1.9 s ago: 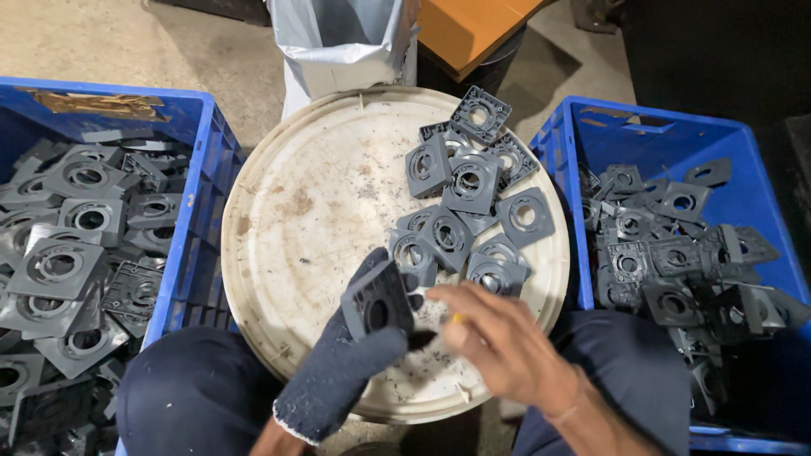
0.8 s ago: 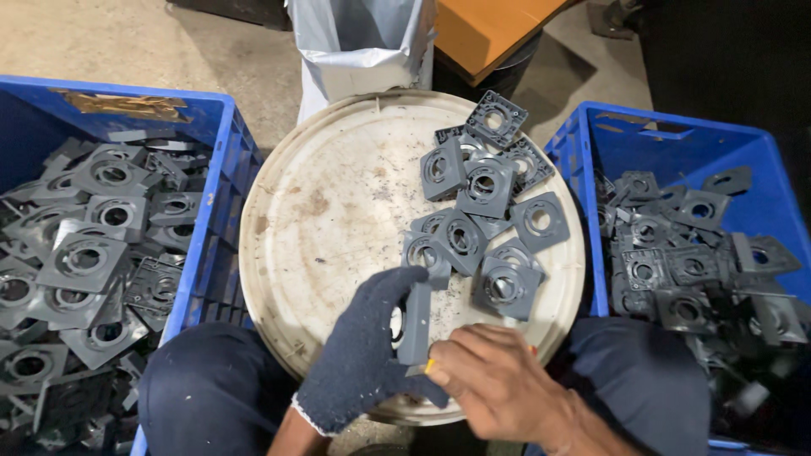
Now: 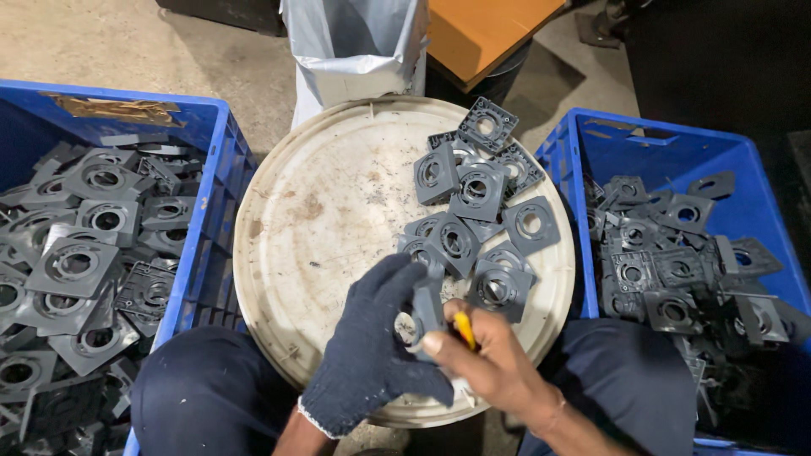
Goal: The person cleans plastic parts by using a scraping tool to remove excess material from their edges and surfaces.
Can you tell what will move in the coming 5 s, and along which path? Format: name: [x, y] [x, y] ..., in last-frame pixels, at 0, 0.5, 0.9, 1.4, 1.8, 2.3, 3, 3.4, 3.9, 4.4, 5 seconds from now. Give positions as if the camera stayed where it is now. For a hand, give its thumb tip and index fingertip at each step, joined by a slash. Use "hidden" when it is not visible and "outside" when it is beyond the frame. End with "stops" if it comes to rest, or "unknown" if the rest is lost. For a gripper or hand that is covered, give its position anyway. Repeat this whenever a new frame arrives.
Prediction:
yellow utility knife: [464, 328] [453, 313] [443, 319] [516, 273] [496, 280] [487, 317] [449, 311] [445, 314] [448, 308] [445, 311] [442, 312]
gray square plastic part: [424, 317] [391, 307] [403, 324] [237, 248] hidden hidden hidden hidden hidden hidden hidden
gray square plastic part: [499, 291] [499, 291] [499, 291] [499, 291] [477, 303] [413, 316] [425, 320] stops
left hand: [446, 377]/[411, 262] [371, 280]/[371, 253] [388, 296]/[391, 269] [282, 277]/[272, 246] [410, 315]/[390, 270] [468, 347]/[422, 270] [438, 357]/[418, 275] [433, 355]/[415, 278] [434, 342]/[409, 271] [441, 363]/[415, 280] [435, 349]/[411, 279]
right hand: [440, 340]/[441, 346] [443, 328]/[443, 305] [416, 371]/[445, 308] [481, 273]/[494, 279] [489, 294]/[496, 268] [452, 322]/[448, 315] [417, 364]/[455, 309] [420, 358]/[455, 320] [419, 349]/[451, 309] [420, 352]/[455, 319] [419, 353]/[450, 315]

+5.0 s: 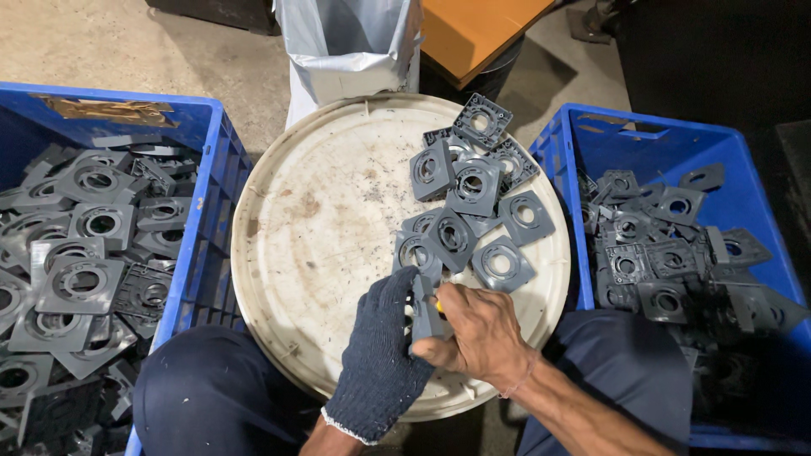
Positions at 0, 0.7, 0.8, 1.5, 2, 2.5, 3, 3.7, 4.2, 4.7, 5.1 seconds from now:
yellow utility knife: [441, 307] [459, 303] [468, 312] [447, 299] [443, 315] [437, 327] [483, 331] [451, 306] [502, 239] [459, 251] [517, 301]
gray square plastic part: [426, 312] [425, 304] [421, 299] [422, 331] [418, 320] [415, 324] [422, 311] [410, 315] [145, 233] [88, 253] [88, 253]
gray square plastic part: [451, 238] [451, 238] [451, 238] [451, 238] [451, 238] [451, 238] [451, 238] [451, 238] [451, 238] [445, 239] [475, 300]
left hand: [434, 343]/[409, 275] [445, 355]/[394, 262] [428, 336]/[395, 275] [461, 397]/[431, 276] [455, 391]/[422, 267] [449, 409]/[430, 269] [401, 291]/[393, 258] [389, 293]/[387, 268] [185, 277]/[230, 241] [417, 297]/[393, 255] [437, 314]/[417, 257]
right hand: [419, 347]/[449, 310] [428, 318]/[444, 323] [431, 320]/[443, 319] [455, 311]/[447, 300] [458, 325]/[446, 314] [444, 329]/[439, 321] [458, 300]/[453, 317] [426, 362]/[454, 294] [468, 245]/[487, 246] [440, 266]/[457, 243] [478, 288]/[480, 290]

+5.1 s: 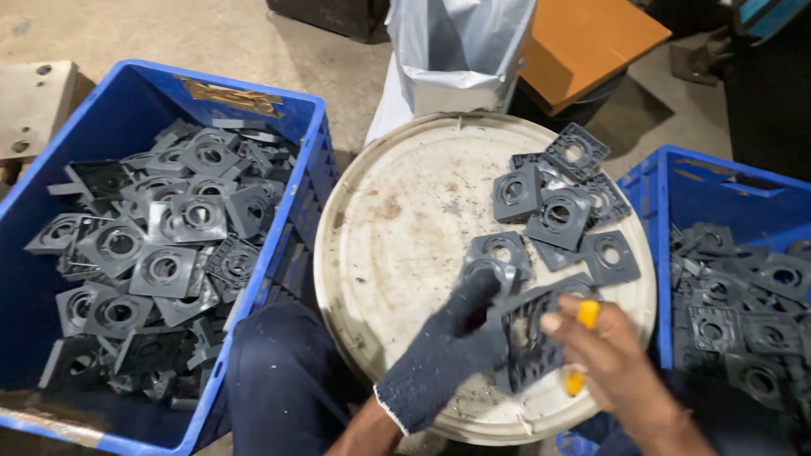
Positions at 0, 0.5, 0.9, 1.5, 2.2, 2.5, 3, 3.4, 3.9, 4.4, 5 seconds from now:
yellow utility knife: [582, 342] [524, 322] [503, 331] [503, 329] [500, 328] [500, 327] [490, 355] [526, 330] [529, 325] [497, 341] [516, 316]
gray square plastic part: [542, 332] [479, 324] [493, 335] [492, 332] [491, 331] [493, 331] [475, 308] [501, 324] [467, 321] [487, 346] [494, 343]
left hand: [502, 338]/[486, 276] [490, 364]/[472, 271] [491, 366]/[484, 287] [489, 364]/[480, 287] [494, 365]/[476, 282] [491, 360]/[478, 281] [488, 350]/[458, 265] [502, 377]/[464, 266] [489, 374]/[472, 283] [501, 419]/[483, 293] [512, 437]/[496, 296]
right hand: [541, 319]/[542, 322] [507, 344]/[512, 295] [470, 377]/[509, 329] [468, 372]/[509, 330] [476, 369]/[508, 338] [475, 369]/[507, 337] [465, 364]/[499, 356] [489, 334]/[506, 341] [527, 337]/[513, 314] [503, 355]/[498, 344] [523, 323]/[516, 317]

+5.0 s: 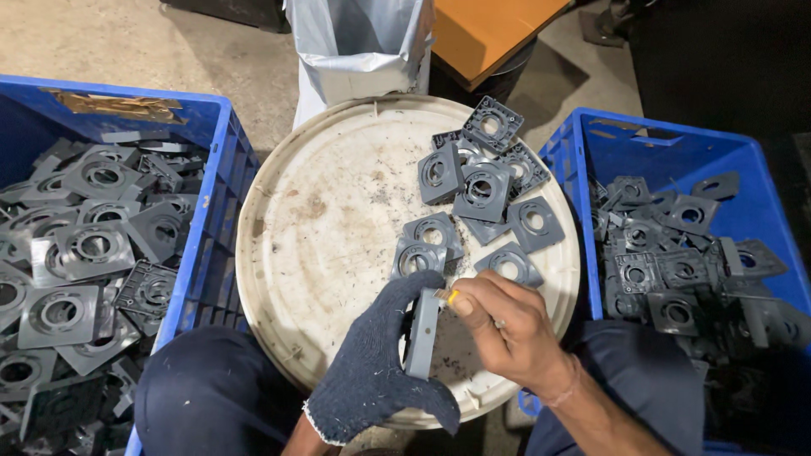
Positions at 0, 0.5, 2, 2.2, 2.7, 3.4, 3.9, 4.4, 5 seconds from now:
yellow utility knife: [452, 298] [466, 329] [432, 290] [421, 290] [510, 300] [457, 294] [452, 312] [459, 293] [446, 363]
gray square plastic part: [422, 333] [431, 326] [56, 234] stops
gray square plastic part: [417, 262] [417, 262] [418, 266] [423, 262] [440, 357] [430, 331] [424, 320] [425, 328] [409, 314]
left hand: [461, 417]/[433, 281] [455, 388]/[419, 263] [276, 266]/[297, 247] [355, 278]/[342, 244] [433, 373]/[459, 320] [469, 394]/[430, 278] [462, 398]/[421, 267] [463, 407]/[426, 276] [400, 308]/[393, 268]
right hand: [459, 304]/[454, 298] [442, 335]/[440, 338] [427, 295]/[426, 267] [434, 304]/[411, 270] [464, 335]/[450, 302] [464, 297]/[460, 295] [460, 322]/[454, 311] [469, 303]/[461, 300] [416, 351]/[427, 326]

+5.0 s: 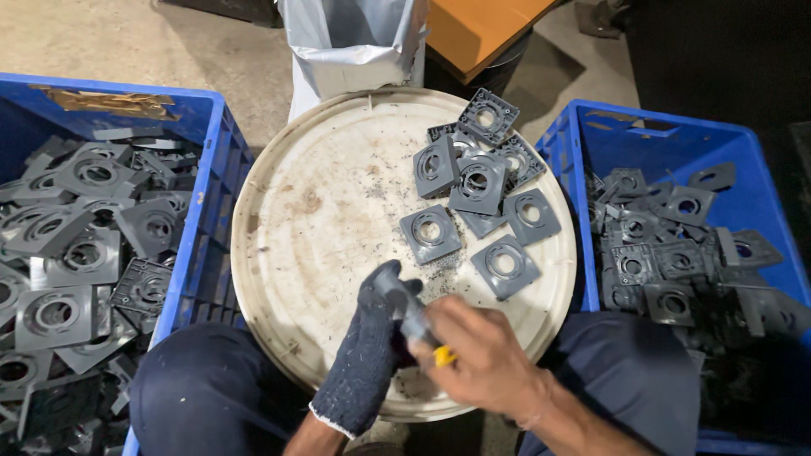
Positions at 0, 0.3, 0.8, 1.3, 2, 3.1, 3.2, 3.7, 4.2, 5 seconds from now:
yellow utility knife: [444, 356] [482, 327] [451, 308] [442, 332] [449, 311] [472, 277] [470, 271] [447, 301] [522, 251] [481, 297]
gray square plastic part: [405, 308] [439, 323] [425, 317] [420, 308] [431, 319] [433, 332] [410, 306] [404, 302] [145, 226] [99, 202]
gray square plastic part: [504, 265] [504, 265] [504, 265] [504, 265] [504, 265] [504, 265] [504, 265] [504, 265] [500, 266] [431, 297]
left hand: [396, 302]/[390, 263] [467, 367]/[423, 266] [451, 361]/[419, 270] [439, 341]/[409, 265] [451, 358]/[416, 276] [413, 308]/[424, 291] [395, 288]/[406, 274] [385, 292]/[385, 269] [199, 270]/[225, 237] [451, 341]/[428, 258]
right hand: [413, 344]/[425, 320] [451, 295]/[448, 306] [430, 355]/[450, 296] [411, 345]/[454, 329] [422, 357]/[455, 312] [450, 289]/[458, 276] [452, 289]/[463, 267] [416, 345]/[454, 293] [492, 258]/[514, 252] [454, 296]/[455, 268]

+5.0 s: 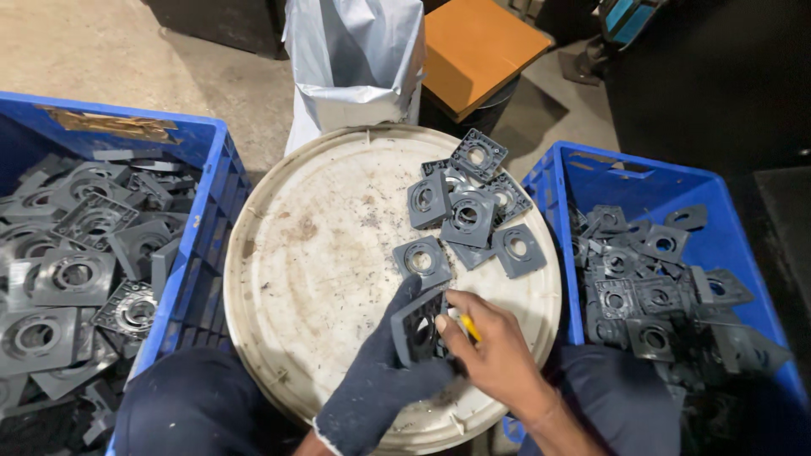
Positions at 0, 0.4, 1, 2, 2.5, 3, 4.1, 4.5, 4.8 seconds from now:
yellow utility knife: [470, 327] [449, 324] [440, 330] [432, 384] [438, 324] [430, 346] [465, 317] [444, 329] [438, 334]
gray square plastic part: [422, 326] [413, 334] [424, 342] [401, 346] [417, 351] [413, 342] [417, 340] [404, 342] [404, 342]
left hand: [440, 370]/[419, 287] [425, 372]/[399, 281] [423, 372]/[406, 292] [400, 340]/[419, 331] [446, 418]/[415, 297] [445, 416]/[413, 290] [391, 320]/[383, 280] [384, 317]/[388, 286] [384, 320]/[386, 289]
right hand: [443, 325]/[445, 297] [431, 355]/[441, 299] [416, 373]/[448, 331] [420, 391]/[420, 355] [452, 339]/[440, 329] [449, 351]/[429, 341] [443, 325]/[445, 340] [427, 360]/[442, 317] [408, 389]/[444, 327]

